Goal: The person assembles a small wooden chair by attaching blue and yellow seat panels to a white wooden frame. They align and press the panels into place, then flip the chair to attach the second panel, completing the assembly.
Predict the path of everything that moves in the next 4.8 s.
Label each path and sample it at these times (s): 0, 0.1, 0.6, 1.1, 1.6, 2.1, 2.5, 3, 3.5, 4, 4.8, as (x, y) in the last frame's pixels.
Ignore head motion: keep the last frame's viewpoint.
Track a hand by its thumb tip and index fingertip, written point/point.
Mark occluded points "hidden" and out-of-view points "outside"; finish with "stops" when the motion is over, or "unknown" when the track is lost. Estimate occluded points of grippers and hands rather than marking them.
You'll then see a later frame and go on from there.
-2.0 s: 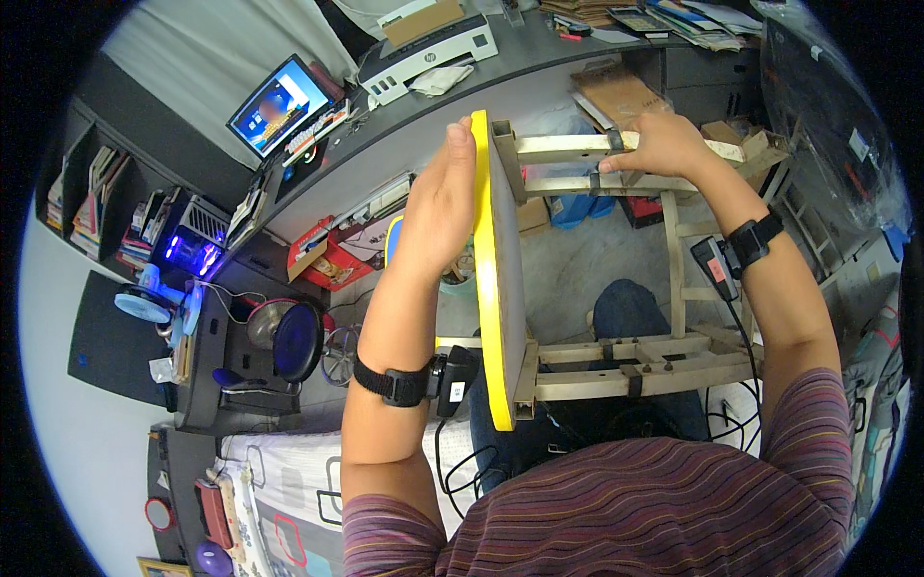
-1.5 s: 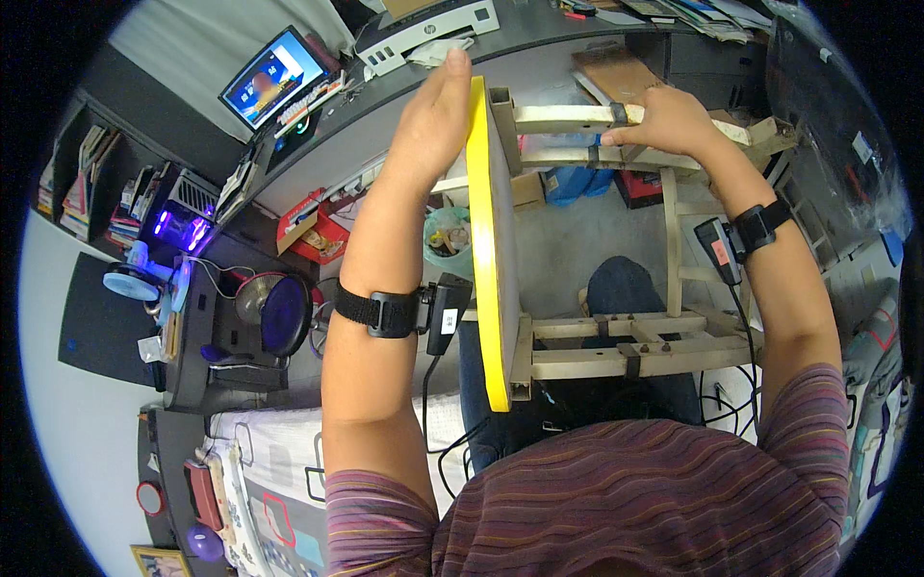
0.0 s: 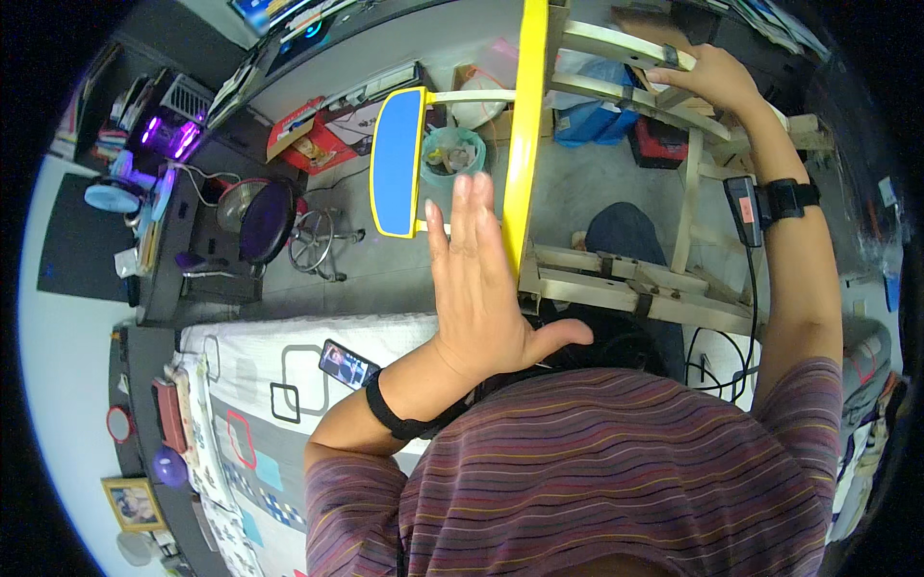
small chair with blue and yellow panels and white frame: (537, 166) (545, 169) (608, 178) (564, 197) (527, 159) (477, 174) (470, 174) (493, 186) (499, 169) (478, 175) (465, 150)
left hand: (594, 331)/(483, 182) (582, 346)/(486, 194) (624, 62)/(564, 54) (539, 65)/(511, 59) (507, 170)/(481, 191) (474, 228)/(457, 232) (477, 243)/(444, 228) (484, 146)/(450, 122) (522, 123)/(461, 124) (503, 193)/(430, 147) (443, 75)/(451, 87)
right hand: (647, 76)/(678, 66) (660, 77)/(680, 59) (706, 97)/(691, 63) (684, 62)/(684, 38) (673, 94)/(655, 67) (626, 125)/(616, 76) (603, 159)/(613, 92) (629, 143)/(624, 84) (625, 150)/(629, 87) (617, 173)/(622, 101) (615, 190)/(631, 121)

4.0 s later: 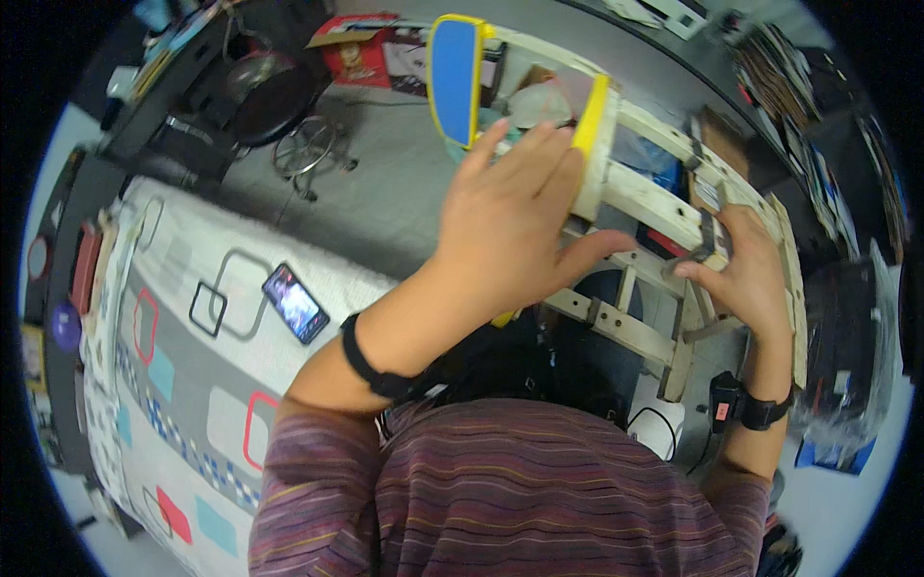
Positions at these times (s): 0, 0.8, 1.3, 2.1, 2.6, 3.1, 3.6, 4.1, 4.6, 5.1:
small chair with blue and yellow panels and white frame: (577, 202) (585, 173) (568, 185) (570, 213) (570, 207) (579, 215) (587, 212) (579, 201) (580, 193) (574, 204)
left hand: (609, 242)/(577, 156) (623, 100)/(593, 103) (637, 80)/(614, 76) (570, 169)/(583, 127) (563, 256)/(524, 158) (578, 247)/(544, 151) (494, 184)/(534, 150) (598, 238)/(560, 154) (557, 182)/(542, 151) (526, 291)/(503, 245)
right hand: (682, 273)/(720, 221) (677, 288)/(722, 245) (678, 282)/(722, 241) (675, 257)/(716, 212) (678, 253)/(718, 214) (694, 251)/(722, 208) (700, 266)/(730, 222) (705, 242)/(726, 208) (703, 236)/(725, 204) (701, 237)/(722, 198)

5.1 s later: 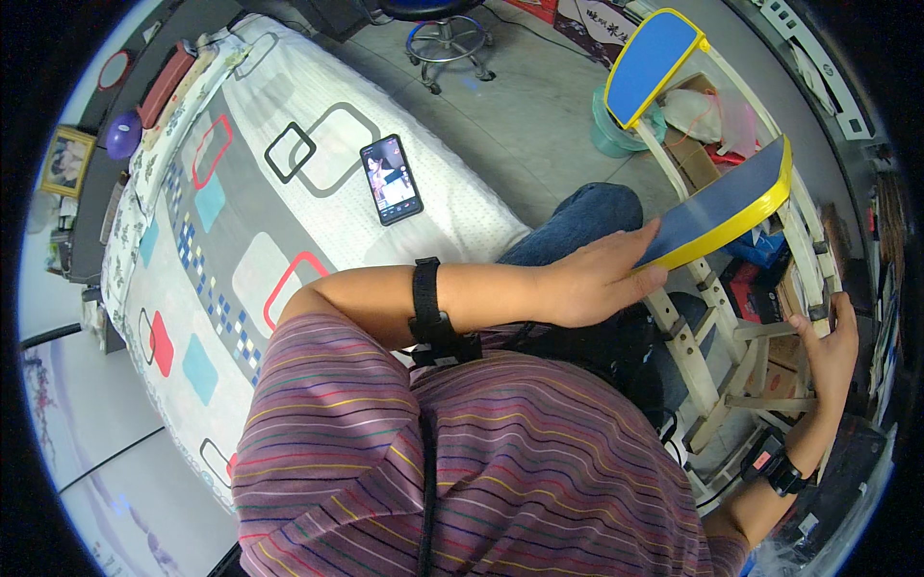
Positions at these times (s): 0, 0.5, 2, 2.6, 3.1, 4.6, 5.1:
small chair with blue and yellow panels and white frame: (722, 224) (721, 224) (723, 222) (723, 222) (706, 220) (735, 230) (762, 243)
left hand: (661, 279)/(647, 223) (659, 312)/(649, 249) (694, 305)/(694, 219) (721, 215)/(712, 175) (651, 255)/(644, 224) (719, 207)/(666, 188) (759, 246)/(758, 161)
right hand: (798, 318)/(828, 298) (799, 316)/(827, 298) (798, 311)/(829, 298) (796, 308)/(827, 293) (787, 295)/(830, 269) (781, 297)/(822, 278) (776, 309)/(817, 296)

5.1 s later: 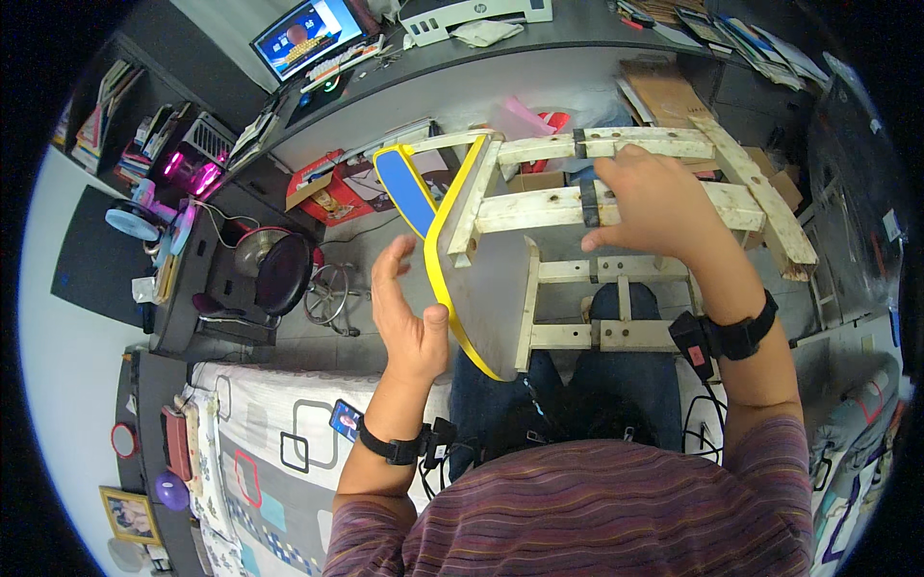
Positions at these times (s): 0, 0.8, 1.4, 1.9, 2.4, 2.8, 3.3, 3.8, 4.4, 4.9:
small chair with blue and yellow panels and white frame: (491, 260) (515, 255) (505, 260) (495, 265) (532, 238) (523, 249) (516, 256) (513, 253) (524, 261) (563, 250)
left hand: (445, 299)/(415, 240) (391, 237)/(433, 212) (416, 158)/(449, 165) (483, 127)/(487, 139) (516, 104)/(505, 125) (503, 109)/(497, 130) (477, 120)/(487, 142) (402, 202)/(399, 213) (345, 150)/(331, 165) (313, 145)/(322, 157)
right hand: (595, 244)/(613, 180) (591, 260)/(613, 199) (594, 268)/(617, 204) (616, 256)/(626, 188) (639, 236)/(646, 172) (633, 237)/(640, 173) (636, 241)/(646, 172) (625, 264)/(643, 192) (663, 308)/(684, 224) (642, 307)/(684, 230)

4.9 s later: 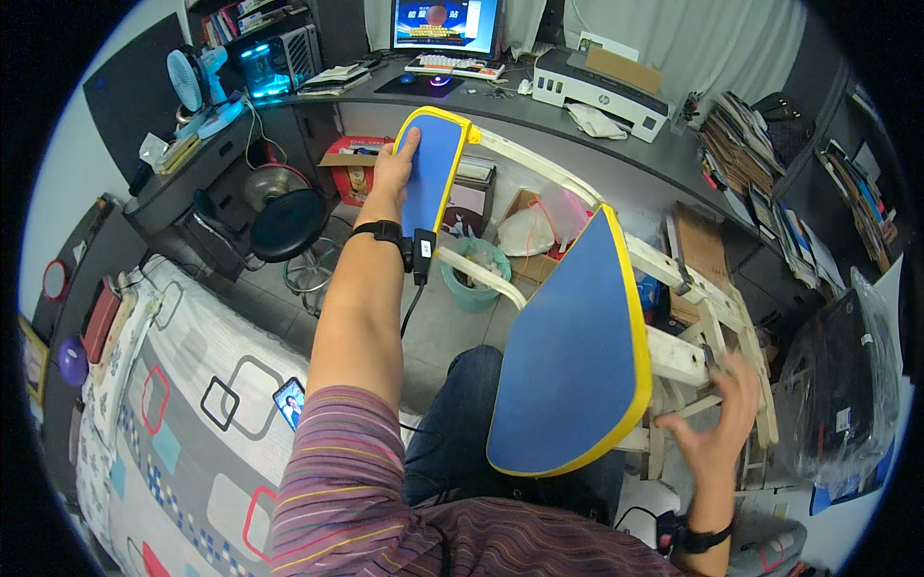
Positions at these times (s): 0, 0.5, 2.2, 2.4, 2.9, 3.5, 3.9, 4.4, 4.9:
small chair with blue and yellow panels and white frame: (575, 346) (599, 344) (588, 364) (591, 362) (591, 363) (591, 364) (596, 363) (591, 390) (591, 387)
left hand: (417, 129)/(410, 145) (433, 114)/(413, 132) (387, 197)/(353, 161) (394, 198)/(364, 164) (395, 201)/(360, 172) (395, 202)/(364, 176) (410, 206)/(389, 167) (405, 202)/(398, 180) (396, 197)/(394, 179)
right hand: (651, 425)/(707, 381) (603, 451)/(603, 425) (648, 423)/(649, 413) (649, 422)/(648, 411) (649, 424)/(649, 416) (648, 423)/(647, 406) (649, 420)/(648, 402) (675, 405)/(678, 391) (670, 400)/(673, 389)

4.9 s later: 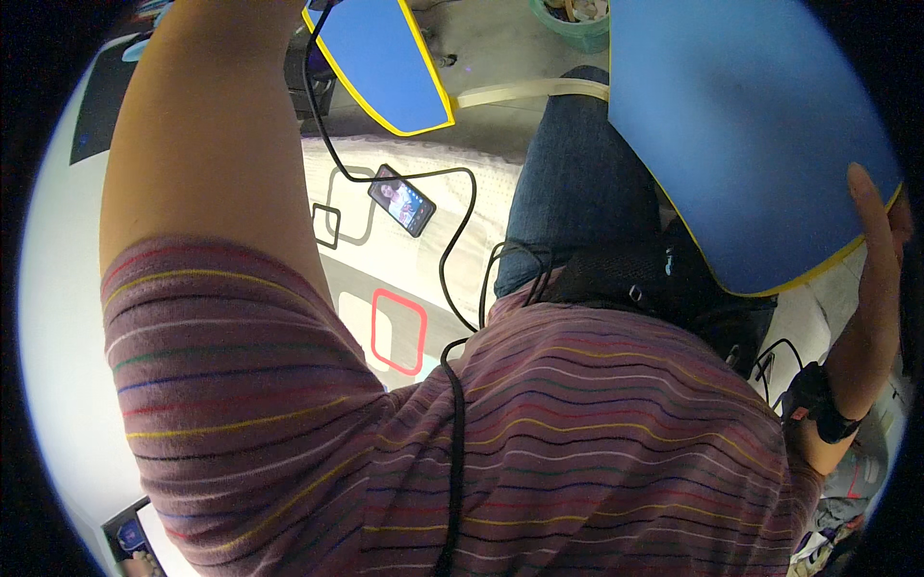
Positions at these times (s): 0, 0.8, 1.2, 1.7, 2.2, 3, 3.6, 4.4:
small chair with blue and yellow panels and white frame: (739, 115) (738, 108) (736, 105) (727, 80) (723, 77) (720, 74) (716, 75) (741, 107)
right hand: (856, 171)/(854, 157) (858, 159)/(846, 108) (855, 153)/(843, 101) (830, 171)/(822, 143) (832, 166)/(820, 141) (830, 169)/(820, 148) (832, 162)/(821, 141) (840, 166)/(835, 143)

